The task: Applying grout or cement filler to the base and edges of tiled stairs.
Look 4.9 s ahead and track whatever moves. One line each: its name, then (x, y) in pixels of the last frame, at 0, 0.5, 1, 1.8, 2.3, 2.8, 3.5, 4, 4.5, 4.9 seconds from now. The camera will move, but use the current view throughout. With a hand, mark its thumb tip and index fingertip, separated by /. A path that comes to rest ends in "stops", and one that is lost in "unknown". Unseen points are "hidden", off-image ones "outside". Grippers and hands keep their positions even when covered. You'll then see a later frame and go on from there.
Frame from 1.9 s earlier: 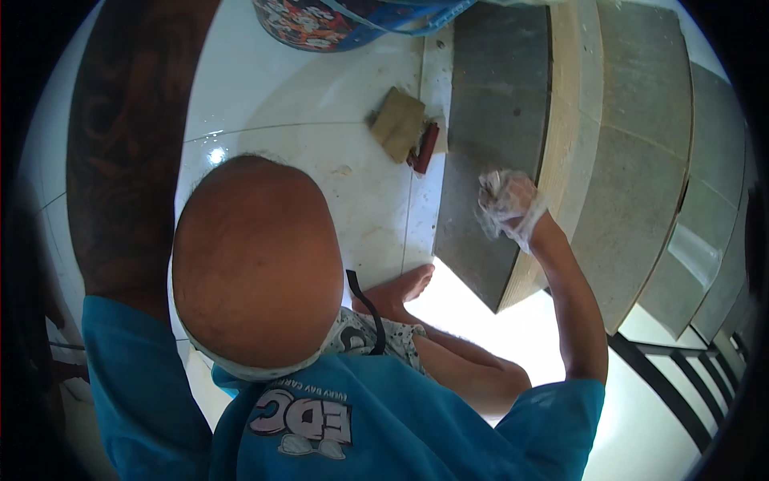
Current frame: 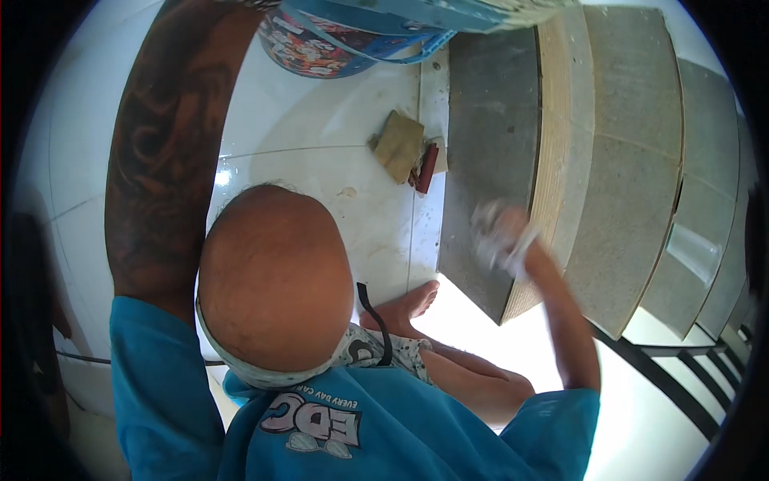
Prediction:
wooden-handled paintbrush: (485, 221) (544, 95) (550, 176) (577, 239) (573, 257) (583, 259) (578, 249) (573, 261) stops
folded red sandpaper: (427, 168) (427, 168) (427, 168) (427, 168) (427, 168) (469, 129) (488, 125) (512, 135) (515, 136) (521, 139)
right hand: (493, 212)/(495, 208) (542, 99)/(540, 102) (571, 162)/(576, 165) (608, 268)/(603, 262) (598, 288)/(597, 283) (604, 279)/(601, 276) (602, 276)/(601, 271) (595, 295)/(594, 290) (603, 294)/(601, 287) (604, 296)/(601, 290)

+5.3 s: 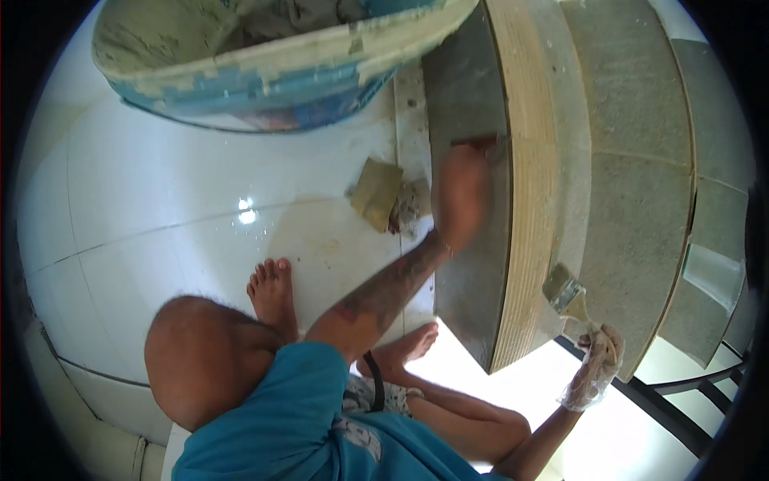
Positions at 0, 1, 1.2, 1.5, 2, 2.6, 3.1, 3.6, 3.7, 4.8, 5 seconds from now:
wooden-handled paintbrush: (572, 301) (564, 311) (565, 302) (565, 310) (573, 309) (524, 132) (740, 288) (722, 278) (705, 271) (736, 245) (601, 215)
folded red sandpaper: (477, 144) (484, 172) (480, 132) (477, 146) (435, 229) (441, 245) (470, 203) (479, 197) (479, 197) (433, 191) (418, 191)
left hand: (481, 180)/(482, 166) (485, 193)/(489, 177) (473, 189)/(479, 170) (479, 193)/(489, 173) (441, 245)/(443, 233) (446, 265)/(449, 250) (471, 229)/(474, 216) (468, 213)/(467, 197) (467, 212)/(468, 196) (448, 210)/(447, 196) (434, 207)/(431, 197)
right hand: (605, 337)/(604, 327) (603, 346)/(602, 336) (603, 343)/(602, 332) (608, 349)/(607, 340) (602, 314)/(602, 311) (528, 151)/(528, 148) unknown

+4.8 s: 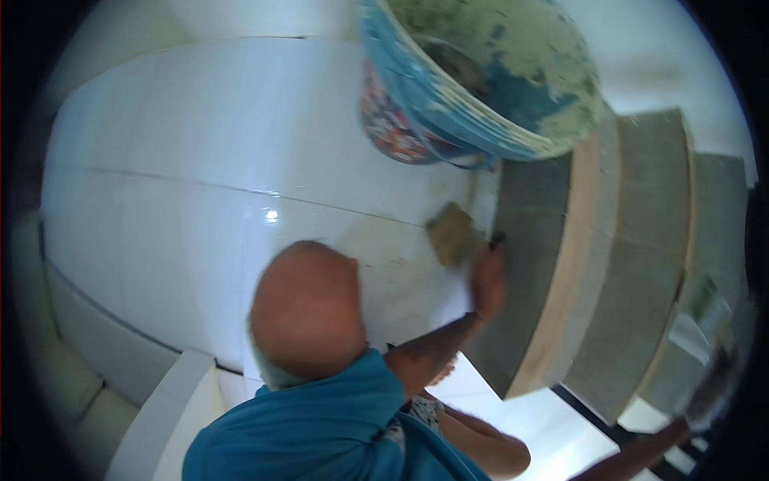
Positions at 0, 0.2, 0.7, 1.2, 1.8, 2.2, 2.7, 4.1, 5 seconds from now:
wooden-handled paintbrush: (711, 319) (612, 283) (553, 243) (551, 241) (529, 244) (540, 242) (508, 222) (502, 347) (549, 300)
folded red sandpaper: (496, 243) (483, 241) (500, 255) (488, 259) (488, 267) (488, 267) (460, 259) (475, 247) (491, 253)
left hand: (497, 261)/(499, 250) (486, 256)/(485, 248) (501, 269)/(501, 256) (488, 273)/(490, 265) (489, 283)/(491, 275) (488, 280)/(489, 275) (464, 268)/(464, 266) (473, 245)/(472, 253) (486, 254)/(484, 256)
right hand: (727, 347)/(732, 340) (651, 283)/(646, 283) (567, 222)/(567, 220) (568, 220)/(571, 210) (545, 227)/(547, 217) (553, 218)/(552, 210) (510, 212)/(513, 208) (507, 355)/(510, 351) (549, 330)/(554, 323)

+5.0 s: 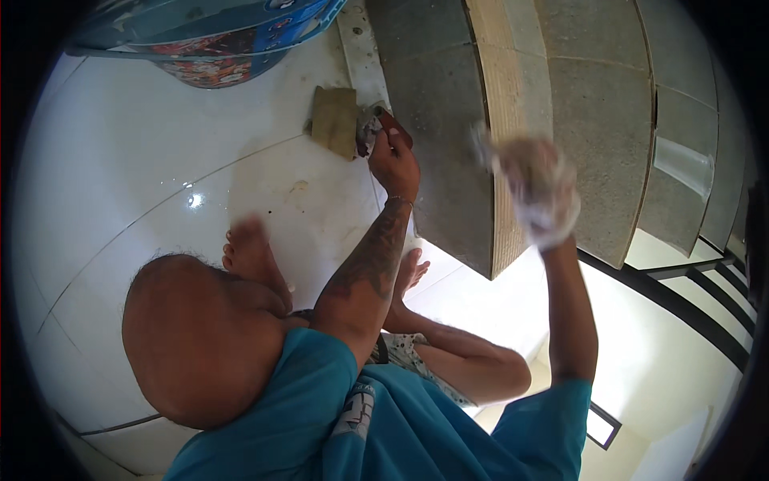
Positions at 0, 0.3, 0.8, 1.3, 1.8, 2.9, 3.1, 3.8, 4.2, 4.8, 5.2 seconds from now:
wooden-handled paintbrush: (493, 152) (482, 228) (590, 182) (586, 223) (595, 208) (587, 214) (586, 216) (586, 217) (585, 222) stops
folded red sandpaper: (393, 127) (376, 145) (470, 218) (431, 56) (419, 52) (427, 96) (428, 101) (425, 98) (437, 91) (435, 100) (414, 106)
left hand: (387, 132)/(387, 135) (383, 153)/(385, 159) (481, 250)/(474, 221) (477, 122)/(452, 86) (471, 110)/(434, 75) (454, 106)/(445, 81) (453, 105)/(446, 85) (445, 89)/(440, 84) (443, 86)/(444, 82) (438, 98)/(436, 94) (397, 68)/(408, 72)
right hand: (510, 189)/(513, 178) (502, 225)/(505, 224) (626, 217)/(622, 211) (628, 264)/(621, 250) (642, 251)/(627, 244) (638, 246)/(626, 247) (639, 246)/(627, 248) (637, 252)/(626, 249) stops

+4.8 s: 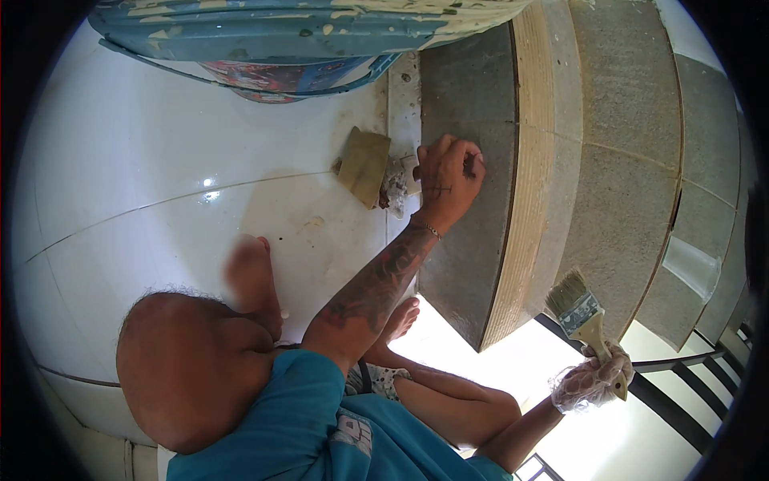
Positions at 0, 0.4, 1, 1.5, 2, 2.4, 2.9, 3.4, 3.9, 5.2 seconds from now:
wooden-handled paintbrush: (583, 317) (581, 318) (520, 237) (499, 113) (477, 74) (393, 94) (449, 96) (485, 80) (514, 70) (682, 256)
folded red sandpaper: (470, 165) (447, 169) (405, 144) (384, 125) (346, 111) (232, 131) (271, 139) (346, 133) (407, 133) (390, 114)
paint-stained blue bucket: (282, 42) (282, 42) (282, 42) (282, 42) outside outside hidden hidden hidden hidden
left hand: (474, 162)/(472, 159) (439, 126)/(449, 132) (389, 119)/(382, 112) (344, 97)/(360, 103) (295, 83)/(313, 60) (198, 110)/(213, 84) (218, 142)/(248, 133) (382, 122)/(385, 121) (389, 103)/(395, 109) (379, 94)/(382, 99)
right hand: (621, 363)/(613, 350) (620, 360)/(612, 353) (576, 253)/(568, 258) (491, 117)/(491, 118) outside outside (426, 73)/(437, 72) outside (530, 64)/(534, 74) (711, 256)/(704, 258)

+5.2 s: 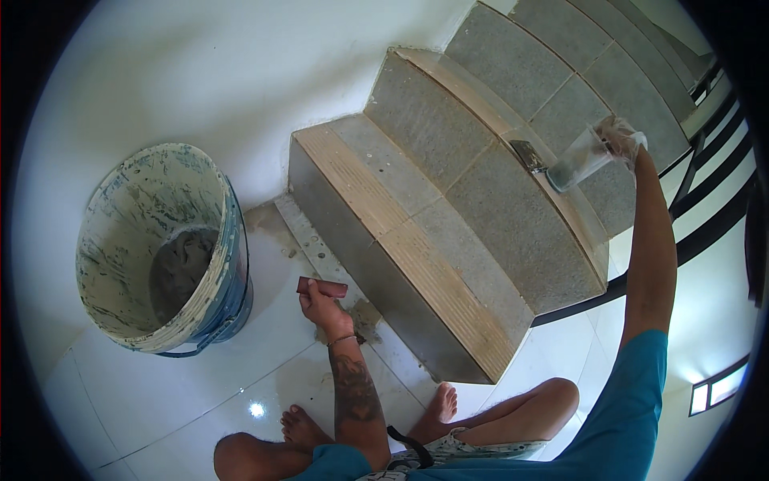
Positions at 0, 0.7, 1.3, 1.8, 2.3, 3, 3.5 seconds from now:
wooden-handled paintbrush: (585, 161) (617, 51) (301, 145) hidden hidden (337, 228) (382, 216)
folded red sandpaper: (323, 287) (326, 279) hidden hidden hidden (339, 297) (364, 281)
left hand: (309, 281)/(313, 282) (311, 275)/(313, 275) (280, 300)/(286, 298) (285, 310)/(292, 306) (286, 299)/(294, 295) (325, 288)/(329, 288) (373, 282)/(371, 277)
right hand: (599, 127)/(600, 134) (644, 43)/(636, 42) (302, 142)/(301, 144) (298, 182)/(300, 184) (312, 204)/(307, 210) (323, 189)/(316, 195) (403, 201)/(405, 206)

